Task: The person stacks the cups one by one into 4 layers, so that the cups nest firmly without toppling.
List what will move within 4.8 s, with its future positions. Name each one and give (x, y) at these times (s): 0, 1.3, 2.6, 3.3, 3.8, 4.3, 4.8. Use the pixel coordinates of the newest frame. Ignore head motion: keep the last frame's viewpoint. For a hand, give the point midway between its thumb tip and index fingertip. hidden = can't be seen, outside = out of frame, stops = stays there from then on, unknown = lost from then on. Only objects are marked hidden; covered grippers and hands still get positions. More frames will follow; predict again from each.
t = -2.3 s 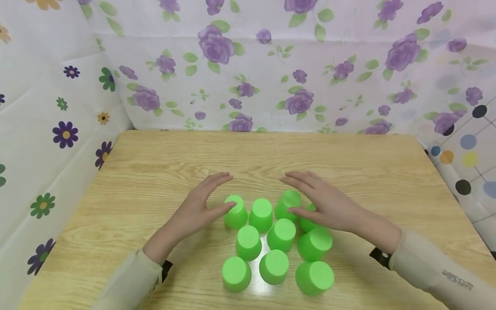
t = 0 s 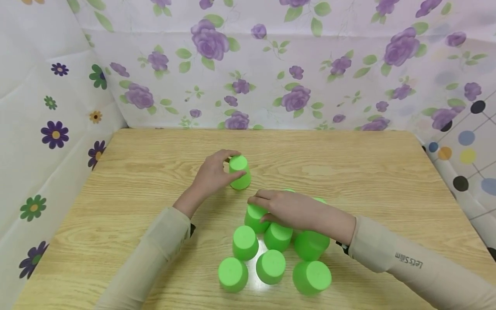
green plastic cup: (257, 216) (256, 214) (258, 167) (251, 170) (257, 176) stops
green plastic cup: (245, 243) (245, 243) (242, 242) (242, 242) (242, 242) (242, 229) (251, 186)
left hand: (240, 163) (231, 188) (245, 236) (244, 239) (244, 238) (243, 222) (249, 178)
right hand: (251, 212) (253, 208) (259, 159) (254, 165) (262, 160) (272, 191) (275, 202)

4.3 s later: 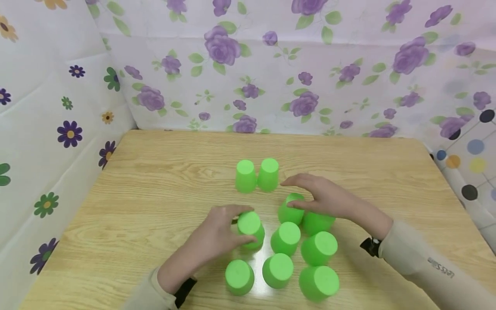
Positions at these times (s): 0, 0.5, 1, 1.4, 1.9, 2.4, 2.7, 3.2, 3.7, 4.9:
green plastic cup: (251, 231) (262, 189) (289, 159) (296, 160) (293, 167) (291, 174) stops
green plastic cup: (291, 209) (291, 209) (294, 212) (295, 212) (295, 211) (295, 211) (295, 212) (295, 211) (294, 211) (340, 159)
left hand: (252, 224) (260, 181) (290, 153) (296, 152) (293, 159) (293, 167) (294, 171) (294, 170) (285, 169) (246, 269)
right hand: (281, 194) (284, 205) (286, 209) (288, 209) (288, 209) (287, 210) (287, 210) (287, 210) (287, 209) (337, 158)

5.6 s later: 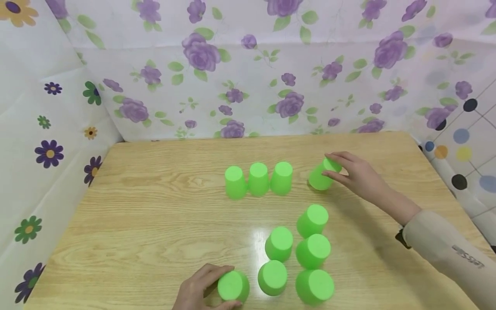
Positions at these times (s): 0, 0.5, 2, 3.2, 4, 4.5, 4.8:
green plastic cup: (325, 173) (319, 175) (304, 179) stops
green plastic cup: (233, 288) (233, 288) (228, 275) (235, 155) (242, 159) stops
left hand: (236, 282) (236, 281) (228, 271) (229, 145) (241, 150) stops
right hand: (321, 166) (311, 166) (315, 181) (311, 247) stops

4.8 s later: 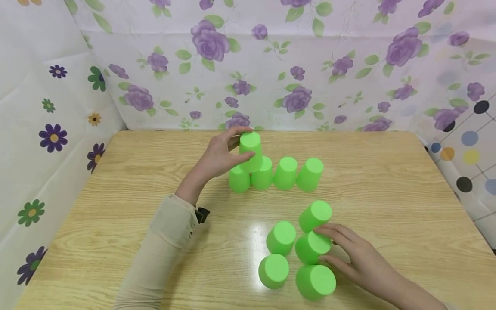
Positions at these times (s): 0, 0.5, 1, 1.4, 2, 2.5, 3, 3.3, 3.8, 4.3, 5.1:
green plastic cup: (313, 247) (314, 247) (314, 247) (322, 233) (312, 175) (292, 150) (277, 150) (276, 150) (276, 151) stops
green plastic cup: (274, 271) (274, 271) (274, 271) (274, 271) (275, 271) (276, 272) (278, 272) (278, 272) (278, 272) (277, 272) (275, 282)
left hand: (250, 143) (246, 138) (239, 165) (281, 260) (280, 269) (280, 270) (277, 272) stops
right hand: (313, 242) (312, 241) (313, 241) (321, 227) (314, 172) (293, 143) (277, 142) (275, 141) (273, 141) (286, 145) (308, 203)

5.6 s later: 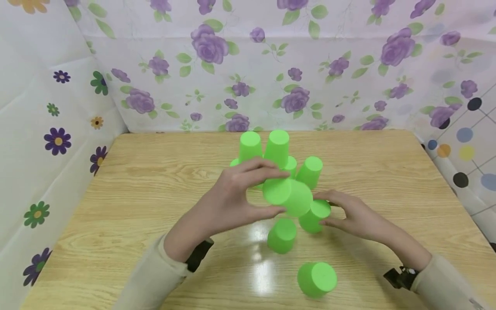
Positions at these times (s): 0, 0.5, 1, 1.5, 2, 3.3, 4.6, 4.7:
green plastic cup: (288, 195) (305, 145) (307, 143) (304, 149) stops
green plastic cup: (315, 216) (315, 216) (314, 215) (315, 215) (315, 215) (315, 215) (317, 143) (314, 134)
left hand: (283, 194) (304, 140) (311, 136) (309, 142) (310, 141) (307, 159) (285, 234) (285, 233)
right hand: (311, 210) (311, 210) (311, 210) (312, 211) (312, 211) (313, 211) (314, 140) (311, 129)

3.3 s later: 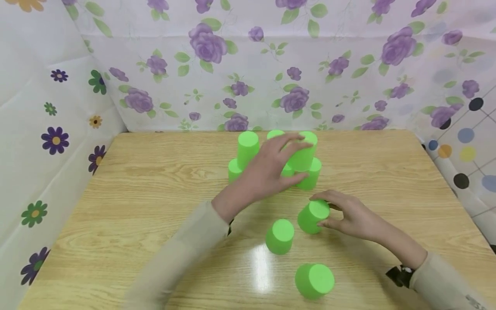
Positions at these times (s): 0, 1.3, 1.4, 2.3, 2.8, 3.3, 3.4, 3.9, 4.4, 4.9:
green plastic cup: (313, 216) (315, 144) (312, 135) (294, 119) stops
green plastic cup: (280, 236) (281, 239) (282, 239) (282, 240) (282, 240) (282, 241) (282, 240) (277, 223) (246, 155) (246, 122)
left hand: (306, 160) (283, 235) (283, 234) (283, 235) (283, 235) (282, 237) (282, 237) (276, 219) (241, 154) (241, 115)
right hand: (311, 212) (312, 140) (309, 130) (287, 108) (287, 109) (309, 120) (311, 133) (310, 219) (310, 272) (311, 276)

